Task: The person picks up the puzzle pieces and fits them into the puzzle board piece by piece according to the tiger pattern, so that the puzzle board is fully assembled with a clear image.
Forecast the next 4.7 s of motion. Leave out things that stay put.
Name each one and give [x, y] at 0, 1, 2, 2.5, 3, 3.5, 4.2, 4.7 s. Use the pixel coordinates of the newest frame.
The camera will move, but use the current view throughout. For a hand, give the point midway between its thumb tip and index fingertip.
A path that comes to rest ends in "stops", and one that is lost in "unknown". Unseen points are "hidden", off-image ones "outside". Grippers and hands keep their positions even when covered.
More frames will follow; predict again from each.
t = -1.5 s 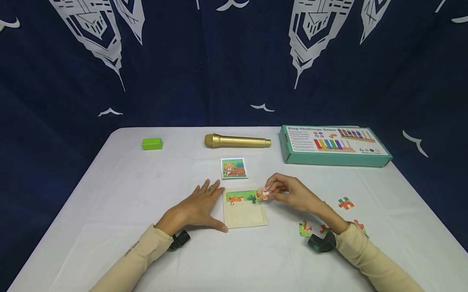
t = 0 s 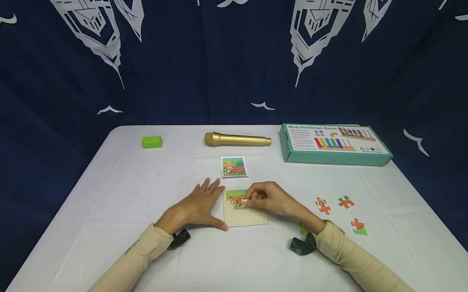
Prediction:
right hand: [252, 202] [244, 205] [245, 207] [245, 206] [243, 206] [240, 209] [253, 202] [287, 196]

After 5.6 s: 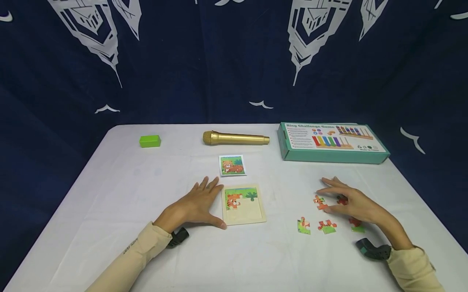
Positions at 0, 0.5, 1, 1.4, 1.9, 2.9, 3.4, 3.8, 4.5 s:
orange tiger jigsaw piece with tabs: [320, 203] [321, 203] [320, 203] [320, 202] [319, 202] [320, 201] [318, 200] [316, 198] [300, 194]
right hand: [325, 203] [325, 205] [325, 205] [329, 203] [329, 204] [328, 197] [327, 197] [324, 196] [308, 191]

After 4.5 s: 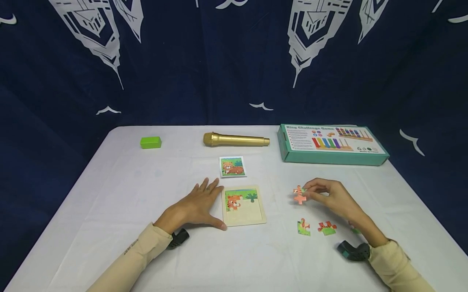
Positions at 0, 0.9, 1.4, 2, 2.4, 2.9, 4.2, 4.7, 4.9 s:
orange tiger jigsaw piece with tabs: [300, 195] [262, 195] [250, 200] [245, 203] stops
right hand: [308, 193] [272, 191] [260, 196] [253, 200] [251, 201] [250, 201] [249, 203] stops

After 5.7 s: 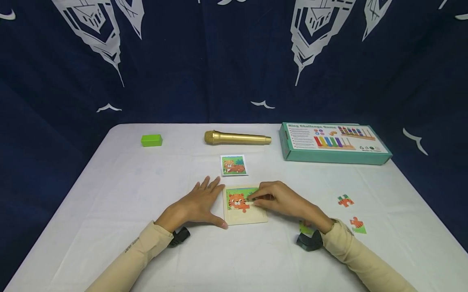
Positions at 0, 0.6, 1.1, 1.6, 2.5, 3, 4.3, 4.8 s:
right hand: [256, 202] [302, 192] [337, 195] [349, 200] [352, 201] [353, 202] [351, 195] [347, 192]

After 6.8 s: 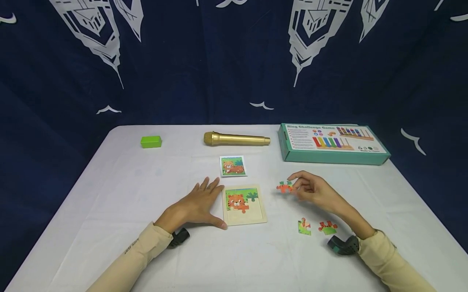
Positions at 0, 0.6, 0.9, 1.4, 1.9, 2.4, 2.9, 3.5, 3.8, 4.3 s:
orange and teal jigsaw piece: [285, 187] [265, 191] [259, 194] [254, 199] [253, 203] stops
right hand: [297, 187] [276, 191] [269, 194] [264, 198] [263, 201] [262, 202] [262, 203] [263, 205] [263, 206] [270, 203]

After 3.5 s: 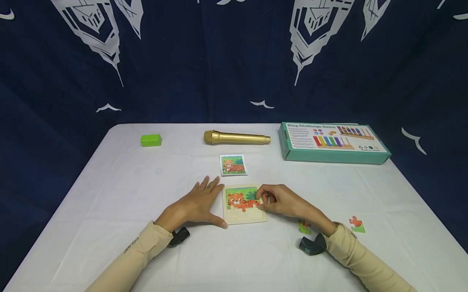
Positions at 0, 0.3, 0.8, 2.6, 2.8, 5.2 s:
green corner jigsaw piece with tiger paw: [304, 227] [304, 227] [304, 227] [304, 225] [302, 224] [267, 195]
right hand: [263, 204] [263, 205] [271, 202] [309, 227] [308, 226] [278, 197]

